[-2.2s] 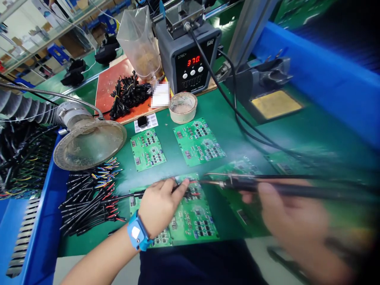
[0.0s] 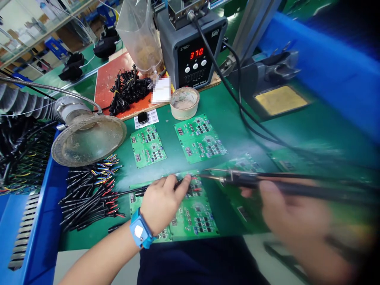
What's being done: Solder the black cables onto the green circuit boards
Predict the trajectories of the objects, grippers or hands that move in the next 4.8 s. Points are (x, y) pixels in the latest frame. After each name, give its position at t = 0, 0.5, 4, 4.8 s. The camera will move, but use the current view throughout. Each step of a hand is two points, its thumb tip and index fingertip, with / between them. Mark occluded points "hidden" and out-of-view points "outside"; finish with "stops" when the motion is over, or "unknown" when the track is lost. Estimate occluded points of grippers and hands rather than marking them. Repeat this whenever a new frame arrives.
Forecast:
soldering iron: (262, 184) (269, 184) hidden (289, 224)
black cable with red and black leads: (144, 192) (143, 191) (168, 188) (168, 188)
left hand: (176, 188)/(188, 176) (176, 188)/(189, 176) (187, 219)/(198, 203) (187, 219)/(199, 205)
right hand: (261, 180)/(253, 190) (269, 179)/(266, 187) unknown

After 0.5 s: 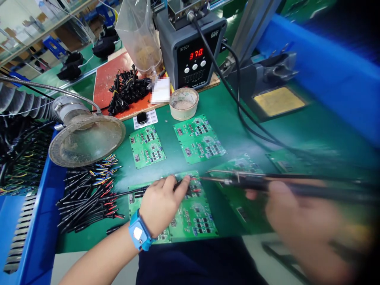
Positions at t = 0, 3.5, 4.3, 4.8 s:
soldering iron: (268, 185) hidden (288, 225) (287, 226)
black cable with red and black leads: (142, 192) (167, 188) stops
left hand: (176, 189)/(188, 176) (187, 220)/(197, 204) stops

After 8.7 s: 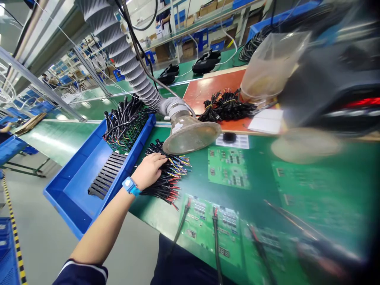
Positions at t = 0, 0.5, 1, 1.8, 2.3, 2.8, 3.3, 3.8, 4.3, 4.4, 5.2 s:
soldering iron: hidden hidden (305, 237) (261, 232) (255, 233) (253, 232) (260, 234) (262, 232) (262, 235) (264, 235) (257, 235)
black cable with blue and yellow leads: (163, 160) (138, 146) (159, 176) (185, 198) (189, 201) (190, 199) (190, 199) (171, 202) (175, 203) stops
left hand: (159, 169)/(168, 163) (146, 150)/(142, 136) (164, 179)/(166, 176) (189, 200)/(186, 200) (195, 206)/(189, 202) (193, 202)/(187, 202) (193, 201)/(186, 202) (191, 202)/(192, 204) (194, 208)/(197, 206) stops

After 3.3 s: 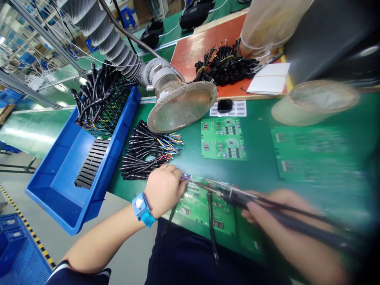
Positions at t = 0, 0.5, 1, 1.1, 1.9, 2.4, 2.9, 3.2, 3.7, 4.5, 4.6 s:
black cable with blue and yellow leads: (183, 179) (163, 185) (168, 186) (169, 186) (167, 186) (166, 186) (165, 187) (164, 187) (164, 188) (159, 196) (159, 196)
left hand: (187, 180)/(179, 182) (184, 181)/(186, 183) (188, 187)/(191, 185) (186, 186)/(190, 185) (186, 185)/(189, 186) (187, 184)/(189, 186) (186, 186)/(189, 186) (186, 185)/(188, 188) (186, 186)/(189, 186) (187, 193)/(191, 189) (187, 193)/(192, 189)
right hand: (248, 202)/(260, 213) (250, 197)/(262, 206) (247, 197)/(263, 208) (249, 197)/(263, 207) (243, 200)/(259, 212) (245, 200)/(259, 212) (250, 199)/(264, 209) (243, 201)/(258, 212) (255, 196)/(271, 208) (251, 200)/(264, 211) (251, 200)/(265, 211)

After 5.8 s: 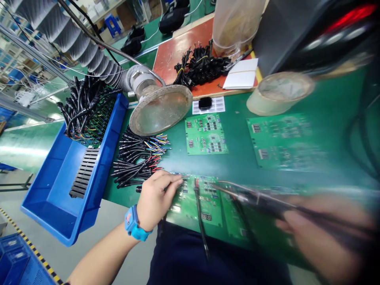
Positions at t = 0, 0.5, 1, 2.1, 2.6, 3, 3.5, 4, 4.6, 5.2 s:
soldering iron: (288, 212) (278, 212) (276, 212) (287, 212) (285, 213) (283, 213) (283, 213) (288, 213) stops
black cable with blue and yellow leads: (177, 179) (196, 185) (198, 185) (203, 189) (204, 188) stops
left hand: (180, 182)/(185, 179) (201, 184)/(198, 188) (200, 183)/(198, 186) (204, 188)/(206, 191) stops
right hand: (277, 206)/(294, 212) (270, 205)/(285, 219) (265, 205)/(278, 216) (282, 205)/(297, 218) (276, 204)/(292, 215) (274, 207)/(290, 217) (276, 206)/(293, 218) (281, 205)/(298, 219) (280, 204)/(300, 218) (281, 204)/(301, 220)

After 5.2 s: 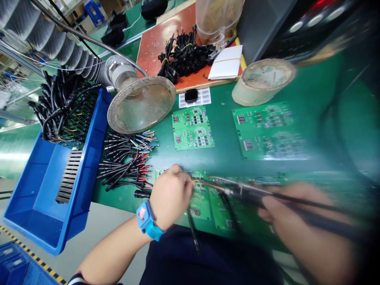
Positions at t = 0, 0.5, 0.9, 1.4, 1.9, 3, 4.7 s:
soldering iron: (269, 201) (274, 202) (277, 205) (276, 206) (274, 206) (278, 207) hidden
black cable with blue and yellow leads: (192, 181) (192, 181) (190, 181) (146, 220) (146, 222) (146, 224) (167, 218)
left hand: (191, 181)/(191, 187) (191, 183)/(192, 186) (189, 188)/(193, 186) (190, 191)/(194, 188) (192, 190)/(194, 188) (192, 190)/(194, 188) (130, 148)/(134, 136)
right hand: (262, 194)/(280, 208) (267, 195)/(282, 207) (269, 195)/(285, 210) (266, 195)/(282, 208) (268, 197)/(284, 209) (268, 198)/(287, 208) unknown

